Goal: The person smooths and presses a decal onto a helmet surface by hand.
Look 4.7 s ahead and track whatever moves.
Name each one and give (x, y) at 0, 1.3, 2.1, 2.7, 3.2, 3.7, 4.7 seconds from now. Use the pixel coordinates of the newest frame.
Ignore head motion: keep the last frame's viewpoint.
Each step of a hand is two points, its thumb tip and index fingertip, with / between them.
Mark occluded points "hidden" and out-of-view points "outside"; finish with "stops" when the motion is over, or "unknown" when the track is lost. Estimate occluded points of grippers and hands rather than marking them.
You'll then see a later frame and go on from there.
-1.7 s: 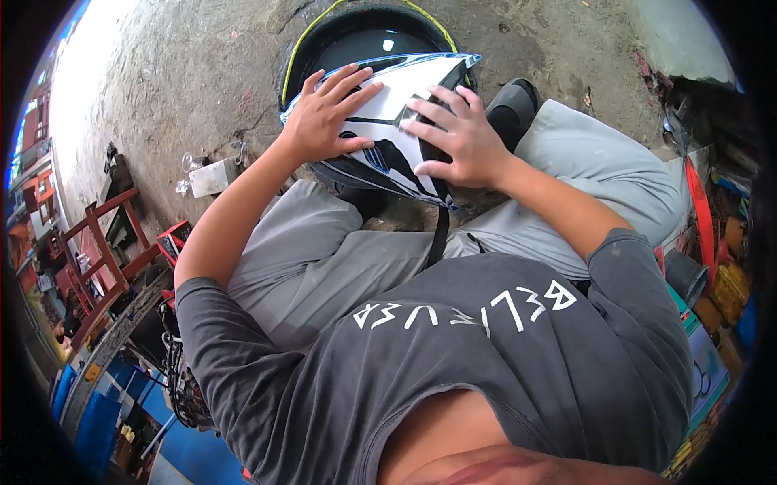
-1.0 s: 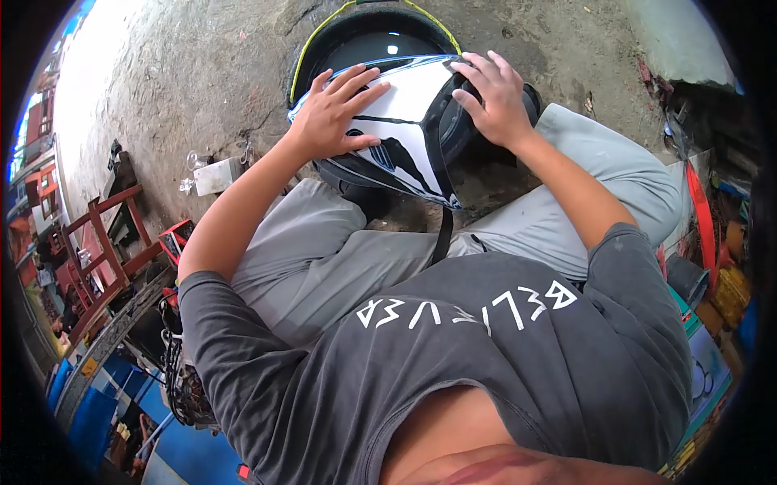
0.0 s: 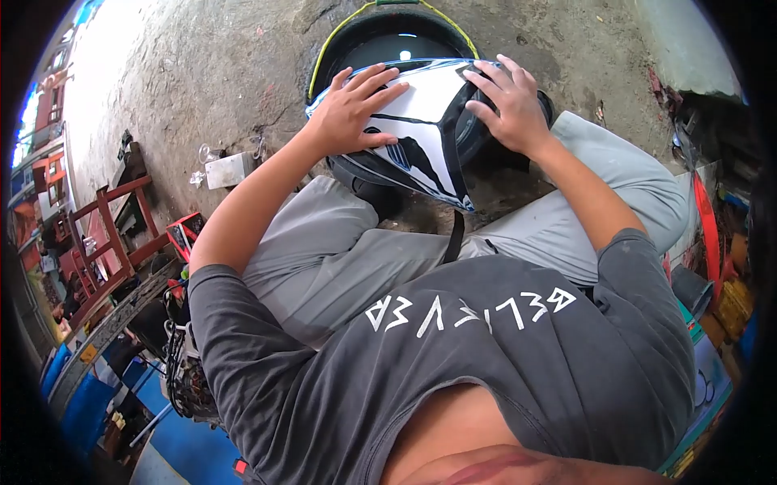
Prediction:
small dark sandpaper piece: (471, 73) (472, 73) (466, 75) (459, 80) (453, 90) (448, 96) (436, 116)
right hand: (467, 106)/(466, 73) (466, 101)/(469, 72) (461, 111)/(461, 78) (454, 120)/(455, 86) (451, 127)/(450, 94) (450, 132)/(446, 97) (446, 155)/(438, 120)

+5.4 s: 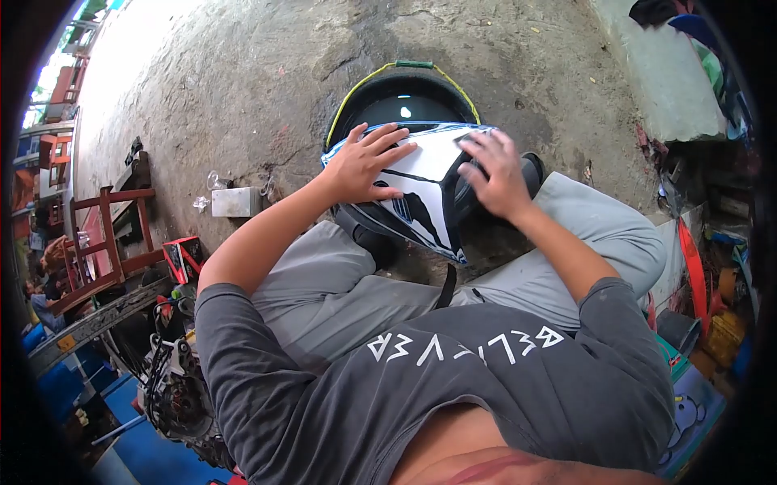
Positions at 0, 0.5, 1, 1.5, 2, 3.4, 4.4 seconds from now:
small dark sandpaper piece: (465, 143) (457, 150) (445, 161) (443, 162) (440, 164) (458, 147) (482, 133)
right hand: (459, 173)/(463, 145) (453, 184)/(457, 152) (445, 200)/(443, 168) (448, 198)/(444, 167) (445, 205)/(441, 171) (457, 179)/(461, 146) (473, 160)/(479, 130)

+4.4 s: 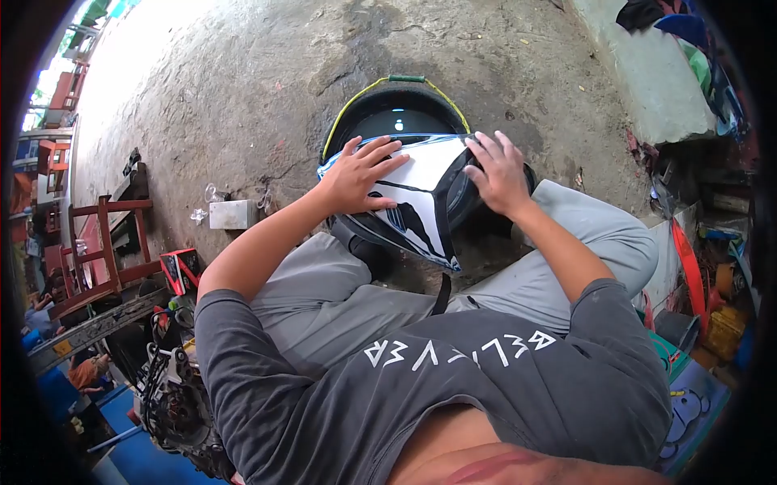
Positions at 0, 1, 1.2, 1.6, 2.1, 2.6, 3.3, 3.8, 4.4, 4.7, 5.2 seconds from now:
small dark sandpaper piece: (472, 143) (457, 145) (423, 178) (430, 167) (446, 167) (456, 150) (444, 165) (437, 162) (437, 166) (447, 149) (427, 176)
left hand: (391, 206)/(407, 156) (392, 207)/(406, 155) (392, 207)/(406, 155) (392, 207)/(406, 153) (399, 202)/(417, 149) (422, 203)/(428, 147) (410, 202)/(427, 148) (409, 203)/(426, 148) (408, 203)/(423, 148) (404, 202)/(418, 149) (396, 206)/(413, 149)
right hand: (463, 170)/(469, 140) (450, 168)/(453, 145) (423, 210)/(424, 180) (425, 188)/(432, 166) (441, 191)/(443, 167) (445, 159)/(454, 154) (439, 191)/(442, 171) (433, 182)/(437, 164) (435, 185)/(439, 167) (441, 165)/(447, 149) (423, 204)/(424, 179)

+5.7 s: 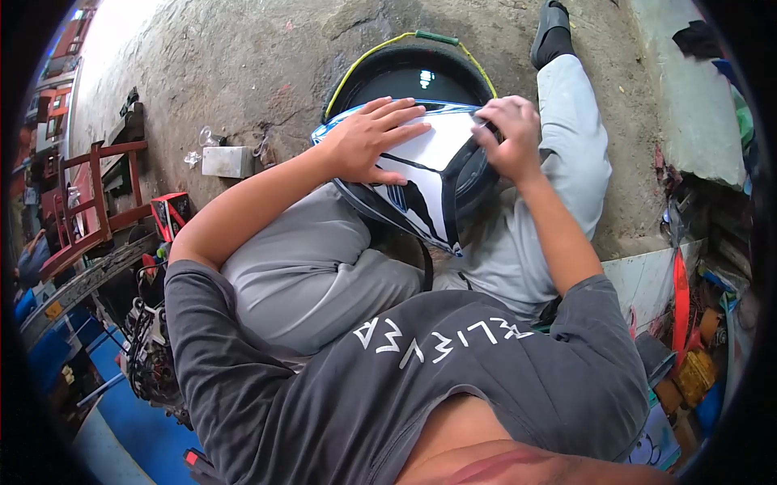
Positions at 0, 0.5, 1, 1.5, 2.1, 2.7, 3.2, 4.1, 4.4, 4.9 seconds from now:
small dark sandpaper piece: (482, 120) (458, 136) (440, 150) (434, 153) (467, 115) (442, 144) (435, 154) (462, 111) (459, 113) (459, 127)
right hand: (464, 138)/(475, 117) (450, 157)/(456, 137) (434, 177)/(441, 154) (436, 174)/(441, 154) (465, 134)/(467, 122) (446, 163)/(448, 152) (439, 168)/(446, 158) (459, 128)/(467, 111) (456, 130)/(465, 114) (452, 151)/(462, 125)

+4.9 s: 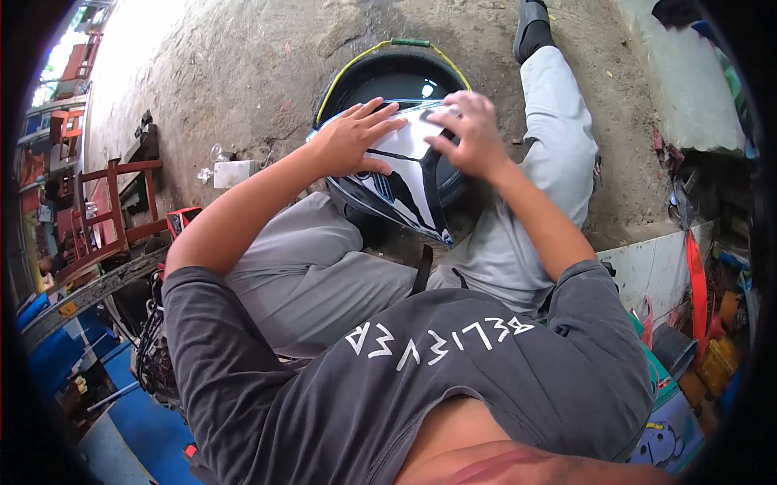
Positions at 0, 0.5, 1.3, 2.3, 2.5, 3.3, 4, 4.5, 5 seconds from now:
small dark sandpaper piece: (432, 118) (423, 135) (413, 145) (441, 132) (415, 153) (420, 141) (423, 141) (435, 116) (413, 149)
left hand: (387, 173)/(406, 118) (403, 147)/(395, 120) (393, 138)/(384, 122) stops
right hand: (428, 140)/(436, 116) (420, 158)/(424, 131) (408, 162)/(415, 143) (430, 138)/(440, 124) (408, 175)/(414, 154) (414, 161)/(422, 136) (412, 169)/(418, 137) (423, 144)/(435, 117) (401, 177)/(411, 154)

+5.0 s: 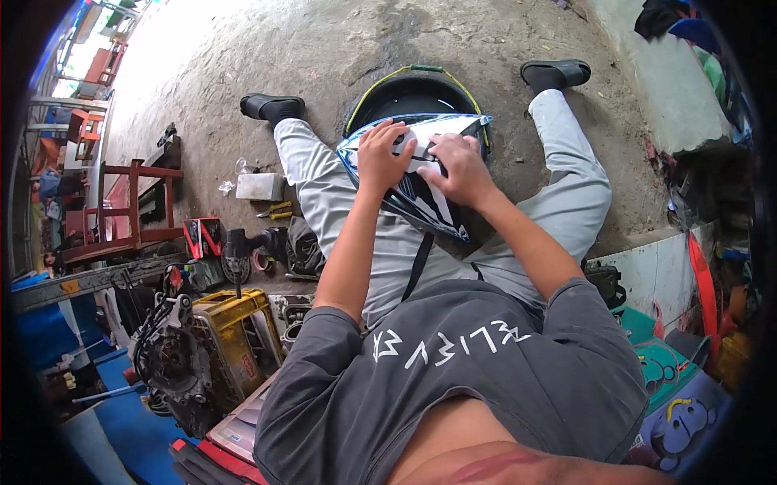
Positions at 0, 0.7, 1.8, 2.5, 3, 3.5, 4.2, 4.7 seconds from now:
small dark sandpaper piece: (433, 149) (439, 142) (444, 143) (436, 138) (428, 146) (452, 124) (448, 128) (436, 133)
left hand: (413, 141)/(406, 129) (412, 141)/(406, 130) (410, 139)/(404, 131) (410, 139)/(405, 131) (409, 141)/(403, 130) (414, 153)/(399, 131) (414, 163)/(399, 132) (416, 163)/(398, 131)
right hand: (423, 172)/(431, 154) (422, 180)/(435, 146) (432, 166)/(436, 145) (424, 169)/(429, 142) (421, 173)/(428, 149) (444, 145)/(452, 121) (437, 158)/(441, 131) (435, 155)/(446, 123)

